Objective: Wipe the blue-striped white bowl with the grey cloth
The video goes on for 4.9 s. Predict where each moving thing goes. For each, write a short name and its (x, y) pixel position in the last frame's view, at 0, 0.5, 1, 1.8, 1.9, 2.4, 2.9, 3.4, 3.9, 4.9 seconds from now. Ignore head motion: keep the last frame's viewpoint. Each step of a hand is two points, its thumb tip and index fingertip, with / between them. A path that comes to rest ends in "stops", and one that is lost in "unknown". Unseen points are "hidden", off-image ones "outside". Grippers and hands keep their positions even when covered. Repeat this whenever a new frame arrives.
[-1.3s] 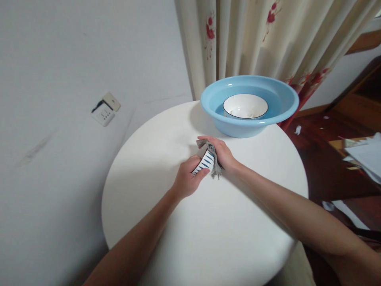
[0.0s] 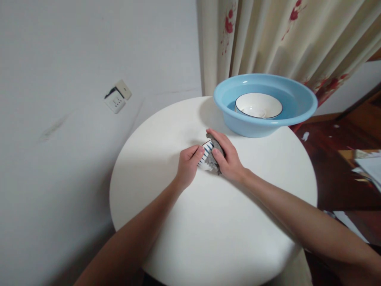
blue-striped white bowl: (206, 154) (207, 154) (207, 155) (214, 155) (214, 155) (209, 158) (214, 153) (214, 154) (210, 160) (214, 154)
grey cloth: (214, 156) (219, 153) (213, 155) (224, 158) (224, 158) (216, 156) (226, 160) (224, 160) (217, 155) (225, 160)
left hand: (206, 148)/(199, 161) (203, 146)/(197, 161) (204, 148)/(199, 162) (210, 154)/(203, 166) (212, 152)/(204, 165) (211, 152)/(203, 166) (205, 152)/(205, 163) (208, 150)/(205, 163) (209, 153)/(201, 167) (214, 154)/(205, 168)
right hand: (213, 151)/(208, 130) (227, 133)/(215, 126) (214, 146)/(206, 131) (223, 133)/(212, 132) (224, 134)/(212, 132) (216, 141)/(209, 134) (220, 135)/(214, 140) (225, 136)/(216, 139) (216, 142)/(209, 140) (223, 134)/(213, 138)

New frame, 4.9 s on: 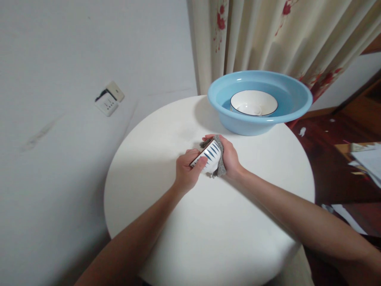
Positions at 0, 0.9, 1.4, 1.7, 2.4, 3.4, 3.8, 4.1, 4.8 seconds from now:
blue-striped white bowl: (208, 156) (208, 157) (210, 154) (209, 154) (209, 156) (202, 161) (208, 157) (210, 155) (203, 160)
grey cloth: (220, 160) (222, 160) (223, 158) (220, 156) (221, 164) (209, 156) (223, 163) (224, 162) (209, 154)
left hand: (208, 156)/(200, 170) (215, 167)/(200, 171) (210, 157)/(203, 163) (210, 156)/(203, 165) (211, 162)/(195, 172) (208, 155)/(200, 169) (207, 161)/(196, 174) (213, 163)/(204, 168) (208, 155)/(202, 168)
right hand: (217, 134)/(207, 139) (214, 134)/(204, 139) (219, 133)/(210, 138) (225, 134)/(210, 136) (212, 139)/(203, 142) (212, 145)/(203, 139) (211, 137)/(200, 141) (213, 138)/(204, 141) (211, 143)/(202, 137)

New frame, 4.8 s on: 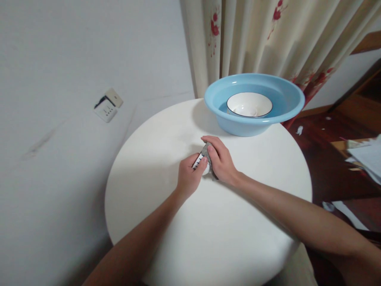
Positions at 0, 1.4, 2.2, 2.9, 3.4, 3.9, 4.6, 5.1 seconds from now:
grey cloth: (208, 156) (211, 157) (222, 164) (208, 160) (219, 170) (220, 164) (214, 160) (220, 167)
left hand: (206, 158)/(201, 170) (208, 161)/(203, 171) (207, 159)/(202, 165) (207, 159)/(198, 171) (206, 168)/(196, 174) (206, 158)/(203, 166) (208, 160)/(203, 172) (210, 163)/(201, 172)
right hand: (209, 145)/(201, 140) (211, 144)/(202, 139) (212, 139)/(206, 144) (210, 148)/(201, 144) (208, 143)/(200, 149) (215, 139)/(209, 145) (211, 141)/(203, 142) (213, 144)/(204, 146)

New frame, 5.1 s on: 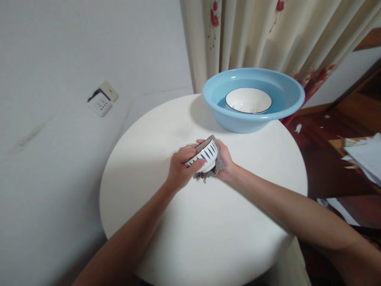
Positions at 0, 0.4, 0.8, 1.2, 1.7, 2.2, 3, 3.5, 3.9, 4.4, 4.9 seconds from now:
grey cloth: (217, 164) (214, 156) (209, 155) (217, 164) (218, 156) (207, 154) (215, 162) (205, 152) (219, 159) (217, 160) (208, 152)
left hand: (205, 159)/(196, 168) (203, 154)/(200, 166) (203, 155)/(195, 169) (199, 162)/(196, 169) (204, 156)/(200, 163) (204, 155)/(196, 167) (201, 156)/(198, 156) (204, 157)/(196, 167) (201, 159)/(195, 168) (199, 154)/(197, 158) (203, 156)/(195, 166)
right hand: (209, 140)/(200, 142) (211, 135)/(202, 136) (207, 138)/(198, 137) (205, 141)/(196, 142) (212, 133)/(205, 137) (207, 138)/(198, 135) (211, 138)/(202, 142) (206, 141)/(199, 137) (209, 133)/(198, 139) (212, 131)/(204, 142) (210, 137)/(201, 135)

